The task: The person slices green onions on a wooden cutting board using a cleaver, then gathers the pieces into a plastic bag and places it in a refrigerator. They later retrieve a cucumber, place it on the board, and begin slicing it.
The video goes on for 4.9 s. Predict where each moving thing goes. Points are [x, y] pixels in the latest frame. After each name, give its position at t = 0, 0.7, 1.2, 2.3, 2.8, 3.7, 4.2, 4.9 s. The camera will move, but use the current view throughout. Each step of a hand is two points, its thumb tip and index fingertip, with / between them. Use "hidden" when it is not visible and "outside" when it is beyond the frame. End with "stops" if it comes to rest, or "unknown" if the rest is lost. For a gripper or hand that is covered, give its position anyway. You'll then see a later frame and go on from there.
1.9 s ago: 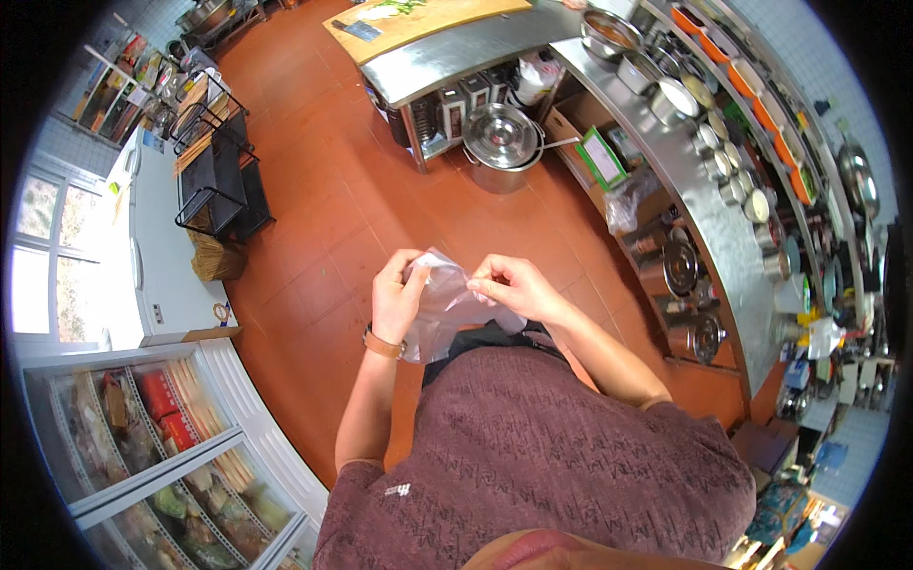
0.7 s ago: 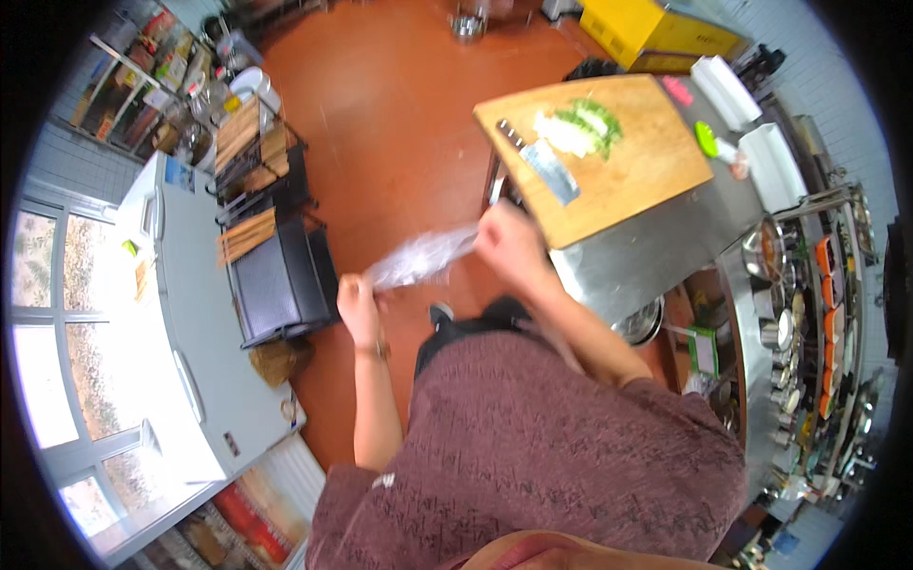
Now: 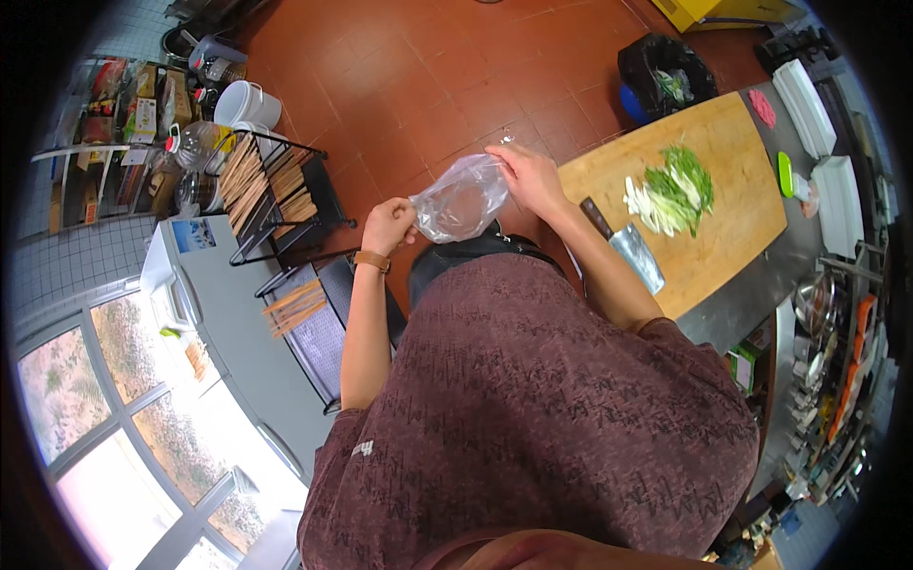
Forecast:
clear plastic bag: [459, 199] outside [556, 63] [739, 134] [738, 148] [726, 140] [741, 147] [744, 142]
sliced green onions: [669, 192] [669, 192] [669, 192] [678, 191] [678, 197] [716, 161] [712, 178] [696, 180]
left hand: [411, 207]/[415, 210] outside [551, 28]/[548, 36] [764, 119]/[757, 125] [761, 147]/[755, 150] [742, 127]/[737, 136] [766, 124]/[755, 123] [747, 104]/[751, 107]
right hand: [499, 163]/[492, 148] outside [591, 71]/[609, 82] [682, 186]/[691, 217] [684, 219]/[680, 238] [731, 182]/[732, 175] [762, 168]/[754, 173] [675, 192]/[670, 216]

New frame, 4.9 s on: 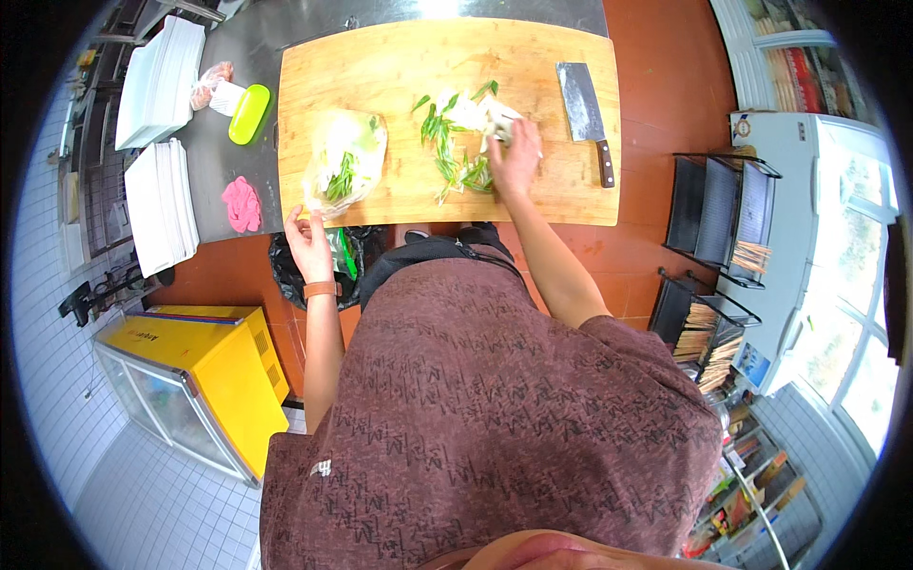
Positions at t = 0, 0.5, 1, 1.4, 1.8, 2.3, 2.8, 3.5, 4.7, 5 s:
clear plastic bag: [345, 161] [345, 160] [345, 160] [345, 160] [345, 160] [345, 160] [345, 160] [346, 150] [359, 146] [352, 147]
sliced green onions: [465, 140] [461, 134] [462, 126] [459, 117] [449, 109] [338, 156] [342, 145] [344, 147] stops
cleaver with dark handle: [583, 113] [581, 105] [581, 156] [488, 163] [476, 149] [378, 191] [373, 187] [555, 126] [542, 138] [542, 138]
left hand: [315, 211]/[304, 205] [427, 180]/[410, 162] [479, 167]/[465, 130] [493, 148]/[451, 118] [479, 136]/[454, 115] [376, 175]/[344, 161] [376, 128]/[355, 113] [349, 191]/[338, 190] [313, 152]/[309, 159] [340, 142]/[335, 145]
right hand: [492, 139]/[519, 120] [585, 155]/[602, 132] [584, 211]/[601, 209] [498, 219]/[512, 204] [482, 220]/[493, 202] [422, 254]/[424, 229] [419, 237]/[423, 218] [550, 181]/[558, 170] [478, 170]/[481, 158] [372, 135]/[371, 125]

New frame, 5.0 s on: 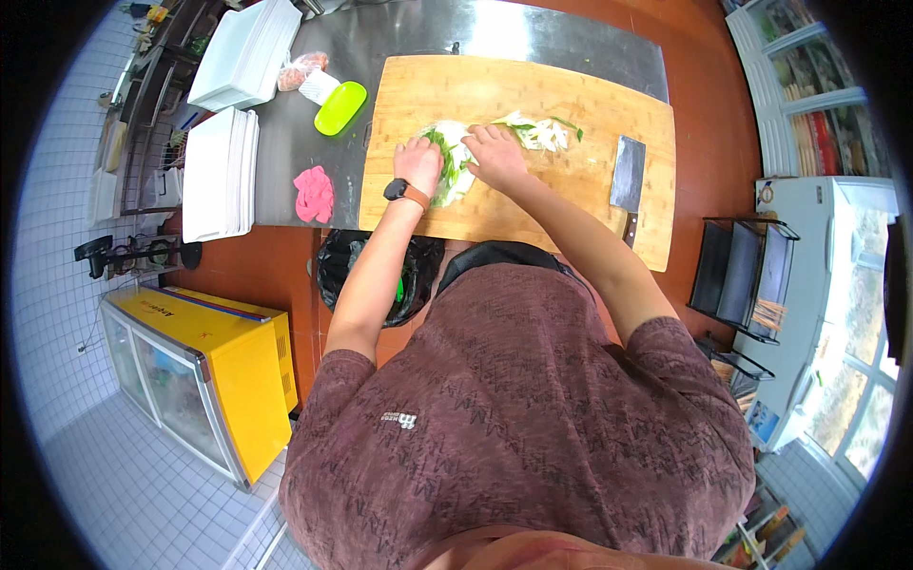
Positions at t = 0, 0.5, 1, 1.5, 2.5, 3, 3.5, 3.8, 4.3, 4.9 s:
clear plastic bag: [447, 161] [437, 171] [431, 169] [438, 162] [427, 173] [427, 173] [427, 173] [427, 173] [438, 167] [430, 172]
sliced green onions: [448, 161] [437, 170] [430, 168] [436, 163] [436, 163] [436, 163] [421, 163] [436, 167] [436, 167] [430, 173]
cleaver with dark handle: [628, 181] [628, 181] [628, 181] [634, 172] [549, 135] [516, 148] [479, 190] [543, 190] [572, 183] [572, 183]
left hand: [437, 154]/[431, 156] [407, 202]/[394, 196] [383, 192]/[374, 191] [458, 200]/[457, 182] [552, 126]/[528, 109] [523, 146]/[490, 122] [445, 148]/[421, 143] [416, 157]/[412, 151] [418, 176]/[409, 183] [409, 187]/[393, 210]
right hand: [471, 154]/[471, 144] [474, 158]/[487, 153] [468, 127]/[474, 132] [613, 203]/[632, 189] [549, 192]/[559, 183] [543, 233]/[550, 214] [512, 233]/[519, 217] [580, 241]/[579, 227] [591, 179]/[598, 178] [445, 140]/[448, 129]

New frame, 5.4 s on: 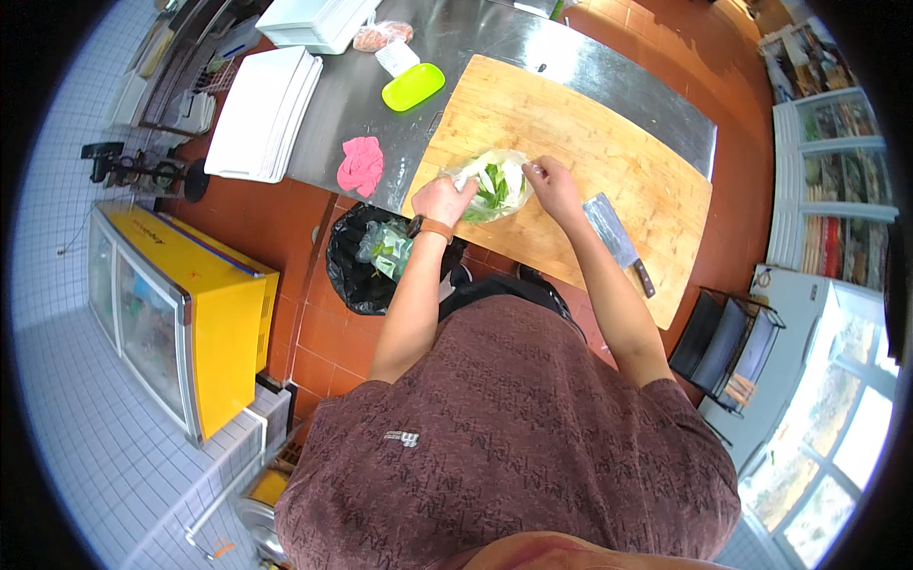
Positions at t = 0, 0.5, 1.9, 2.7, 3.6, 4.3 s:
clear plastic bag: [489, 185] [539, 235] [754, 359] [825, 244] [829, 146] [828, 142]
sliced green onions: [491, 185] [535, 235] [752, 360] [823, 244] [829, 146] [828, 143]
left hand: [479, 182]/[454, 190] [507, 222]/[510, 225] [786, 358]/[791, 354] [836, 249]/[837, 244] [843, 133]/[841, 133] [850, 147]/[850, 148]
right hand: [525, 167]/[535, 169] [597, 245]/[601, 243] [788, 358]/[782, 359] [843, 254]/[845, 254] [848, 162]/[848, 161] [841, 142]/[840, 144]

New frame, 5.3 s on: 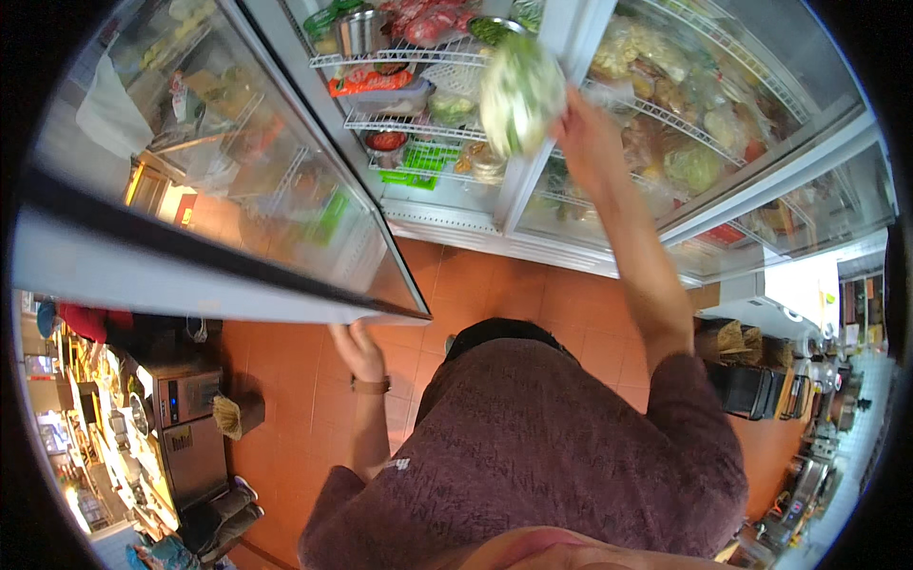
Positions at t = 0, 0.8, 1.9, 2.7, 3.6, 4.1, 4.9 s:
clear plastic bag: [521, 95] [544, 9] [544, 9] hidden hidden hidden hidden
sliced green onions: [521, 95] [544, 9] [544, 9] hidden hidden hidden hidden
glass refrigerator door: [242, 185] [222, 254] [243, 264] [278, 192] [642, 60] stops
wrapped bowl of tomato slices: [385, 141] [385, 141] [411, 140] [523, 297] [521, 417] [536, 360] [523, 569]
metal pot of yellow slices: [385, 157] [385, 157] hidden [521, 326] [542, 433] [554, 352] [471, 533]
left hand: [356, 313]/[350, 299] [252, 352]/[248, 339] [292, 375]/[304, 367] [406, 321]/[410, 319] [499, 429]/[489, 414] [537, 404]/[530, 396] outside/[529, 567]
right hand: [574, 91]/[564, 103] [416, 59]/[414, 66] [426, 147]/[427, 148] [550, 313]/[544, 314] [543, 364]/[548, 360] [515, 327]/[508, 334] [441, 516]/[455, 528]

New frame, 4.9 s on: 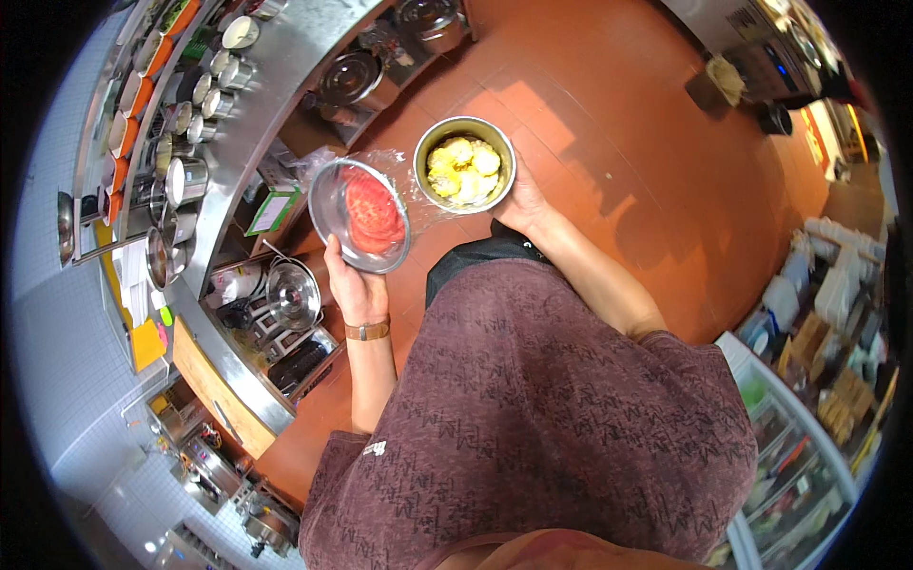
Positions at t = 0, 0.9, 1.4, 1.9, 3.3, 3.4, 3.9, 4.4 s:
wrapped bowl of tomato slices: [361, 215] [294, 18] [279, 50] [249, 234] [246, 391] [246, 391] [246, 391] hidden
metal pot of yellow slices: [465, 165] outside [368, 5] [332, 51] [214, 349] [214, 349] hidden hidden
left hand: [331, 238]/[345, 216] [281, 46]/[290, 45] [278, 80]/[290, 77] [275, 257]/[276, 250] [273, 395]/[275, 388] [278, 402]/[279, 394] [526, 476]/[526, 467] [676, 537]/[680, 532]
right hand: [511, 139]/[467, 143] outside outside/[398, 0] [352, 37]/[359, 43] [230, 345]/[243, 331] [241, 346]/[254, 336] [354, 388]/[361, 373] [487, 496]/[487, 487]

